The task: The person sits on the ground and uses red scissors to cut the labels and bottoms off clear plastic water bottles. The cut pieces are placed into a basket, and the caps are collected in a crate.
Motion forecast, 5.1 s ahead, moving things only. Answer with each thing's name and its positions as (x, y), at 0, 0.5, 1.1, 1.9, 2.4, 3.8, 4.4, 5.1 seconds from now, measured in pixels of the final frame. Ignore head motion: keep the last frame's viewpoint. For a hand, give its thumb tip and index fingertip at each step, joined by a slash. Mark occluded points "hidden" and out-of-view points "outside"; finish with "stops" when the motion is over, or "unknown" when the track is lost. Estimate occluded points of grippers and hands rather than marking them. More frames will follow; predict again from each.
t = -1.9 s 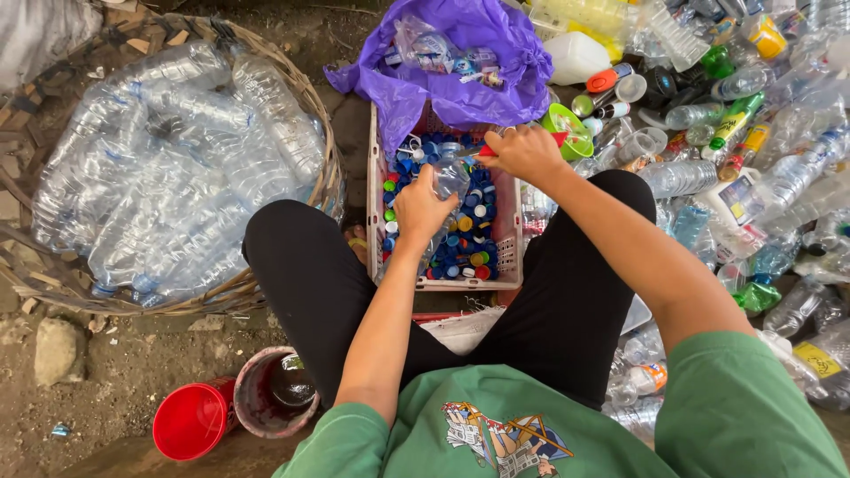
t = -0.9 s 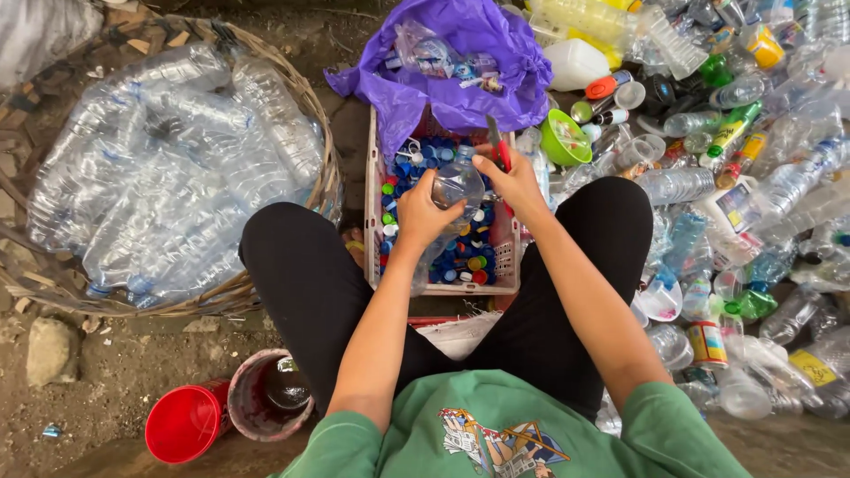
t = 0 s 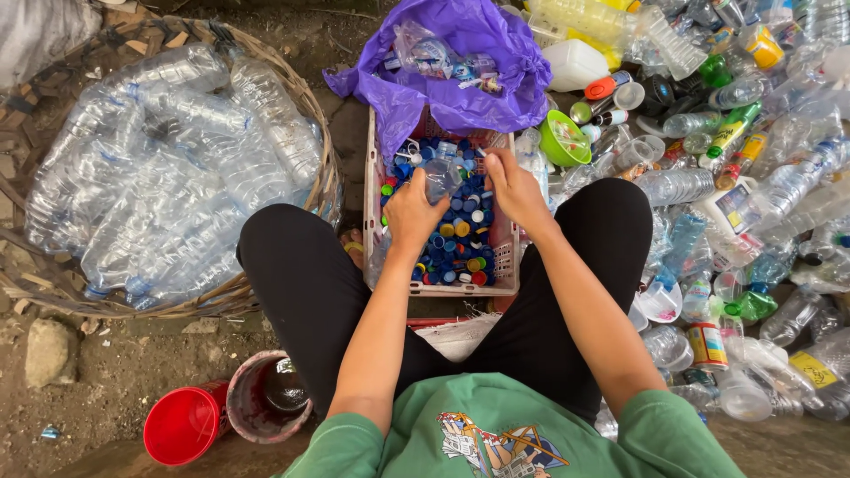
large clear plastic bottle: (414, 216) (413, 215) (412, 216) (440, 213) (448, 219) (442, 214) (432, 210) (444, 170)
left hand: (450, 198)/(426, 188) (444, 197)/(424, 189) (445, 198)/(427, 189) (457, 206)/(435, 196) (474, 213)/(443, 202) (453, 177)/(425, 175) (416, 150)/(396, 152) (445, 176)/(430, 171)
right hand: (484, 160)/(486, 153) (475, 175)/(477, 169) (474, 174)/(482, 166) (467, 171)/(480, 167) (474, 165)/(486, 155) (461, 177)/(474, 159) (451, 178)/(453, 167) (450, 191)/(462, 177)

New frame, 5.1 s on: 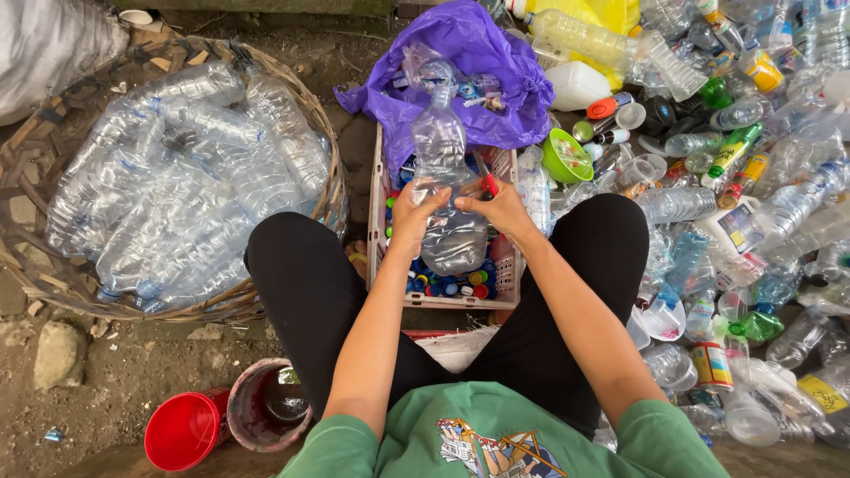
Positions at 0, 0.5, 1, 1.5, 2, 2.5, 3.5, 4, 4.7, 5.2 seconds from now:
large clear plastic bottle: (448, 183) (459, 208) (457, 222) (414, 203) (413, 200) (408, 195) (386, 175) (350, 145) (384, 172) (407, 190)
red utility knife: (490, 185) (505, 177) (496, 181) (475, 184) (454, 186) (448, 188) (443, 207) (461, 219) (456, 213) (478, 207)
left hand: (449, 189)/(434, 184) (462, 209)/(449, 196) (420, 158)/(410, 154) (422, 150)/(389, 148) (414, 142)/(384, 144) (409, 138)/(382, 136) (374, 114)/(348, 108) (297, 93)/(278, 91) (336, 105)/(333, 132) (369, 108)/(360, 119)
right hand: (453, 204)/(465, 190) (467, 181)/(480, 176) (466, 194)/(473, 188) (456, 193)/(468, 183) (448, 195)/(457, 185) (447, 199)/(457, 190) (444, 218)/(455, 214) (463, 223)/(473, 218) (439, 219)/(447, 203) (454, 210)/(457, 204)

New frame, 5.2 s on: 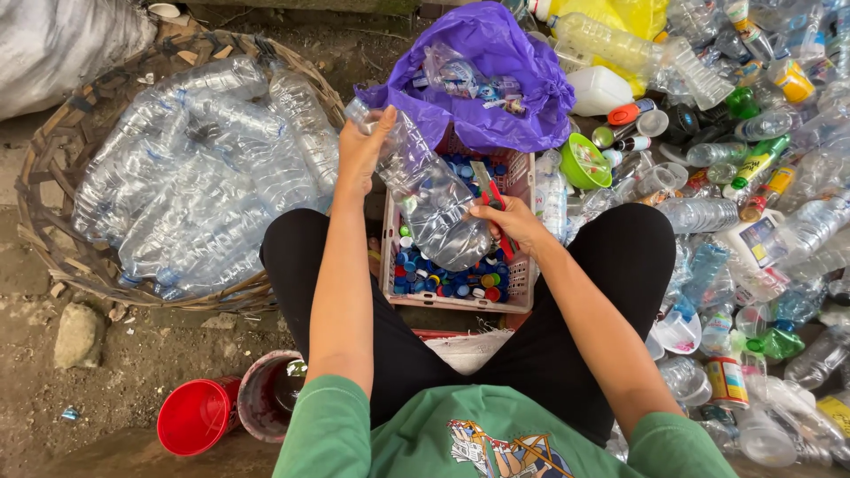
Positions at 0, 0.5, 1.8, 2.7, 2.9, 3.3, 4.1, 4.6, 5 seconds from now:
large clear plastic bottle: (425, 189) (416, 196) (414, 183) (402, 170) (399, 172) (403, 183) (386, 165) (413, 160) (422, 158)
red utility knife: (495, 208) (473, 191) (461, 197) (459, 208) (459, 211) (445, 202) (473, 256) (501, 220) (507, 220)
left hand: (392, 106)/(382, 117) (434, 136)/(389, 131) (398, 111)/(383, 122) (378, 104)/(372, 113) (367, 105)/(362, 113) (380, 114)/(367, 123) (343, 98)/(332, 105) (361, 100)/(364, 111) (339, 100)/(354, 98)
right hand: (471, 210)/(474, 205) (468, 198)/(473, 186) (459, 206)/(464, 193) (459, 217)/(466, 210) (461, 217)/(468, 212) (440, 214)/(456, 212) (466, 244)/(473, 241) (493, 192)/(490, 203) (505, 184)/(500, 183)

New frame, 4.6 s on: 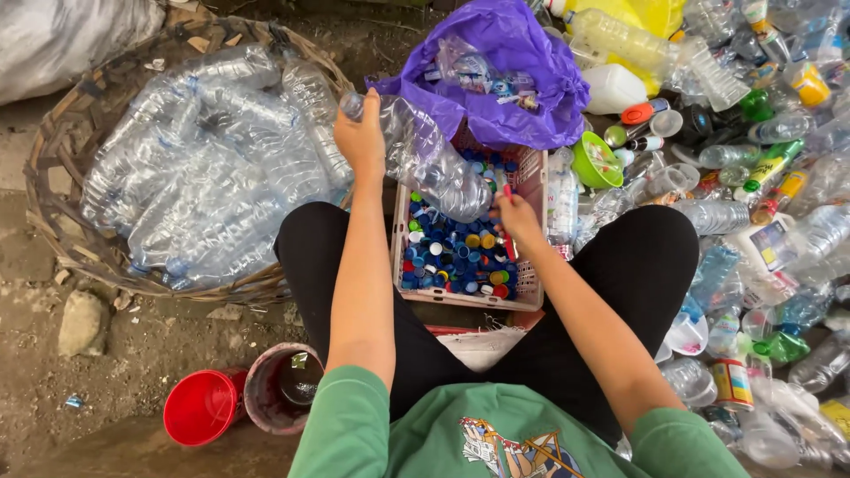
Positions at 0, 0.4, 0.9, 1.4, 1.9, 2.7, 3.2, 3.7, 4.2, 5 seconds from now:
large clear plastic bottle: (421, 157) (431, 155) (423, 160) (421, 175) (419, 170) (421, 157) (416, 154) (406, 132) (422, 171) (476, 127)
red utility knife: (507, 219) (514, 219) (502, 201) (444, 181) (439, 180) (467, 207) (443, 189) (474, 211) (492, 222) (521, 229)
left hand: (371, 94)/(373, 105) (348, 93)/(363, 92) (390, 96)/(370, 101) (426, 117)/(390, 125) (431, 122)/(394, 130) (417, 102)/(385, 113) (427, 112)/(397, 113) (379, 82)/(361, 88) (384, 93)/(376, 106) (476, 208)/(464, 197)
right hand: (500, 191)/(496, 201) (514, 183)/(508, 182) (473, 222)/(495, 180) (439, 190)/(453, 191) (439, 189)/(450, 191) (464, 213)/(474, 217) (443, 196)/(457, 199) (471, 216)/(481, 219) (483, 195)/(475, 197) (501, 213)/(519, 207)

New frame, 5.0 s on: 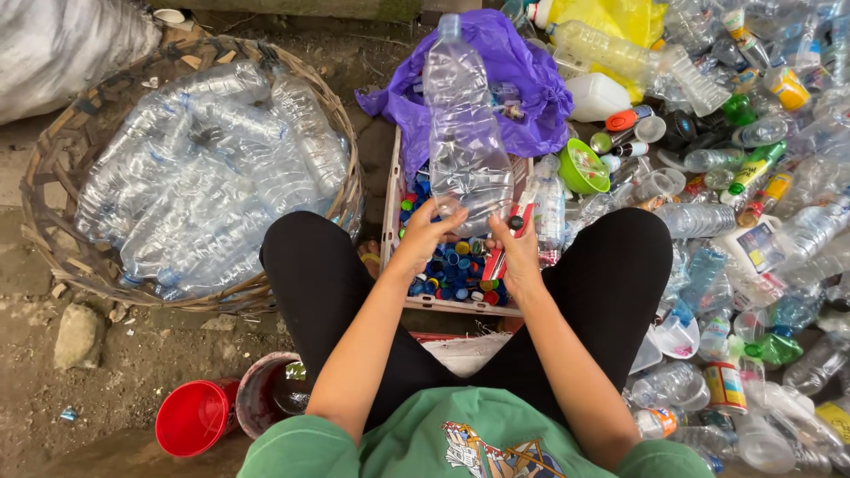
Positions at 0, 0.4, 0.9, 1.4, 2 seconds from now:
large clear plastic bottle: (465, 133) (468, 131) (444, 122) (224, 83) hidden
left hand: (467, 213)/(455, 201) (463, 213)/(456, 203) (458, 204)/(448, 197) (249, 127)/(256, 145) (203, 202)/(202, 209)
right hand: (491, 217)/(510, 211) (480, 216)/(499, 218) (512, 209)/(507, 222) (507, 230)/(505, 235) (496, 237)/(503, 225)

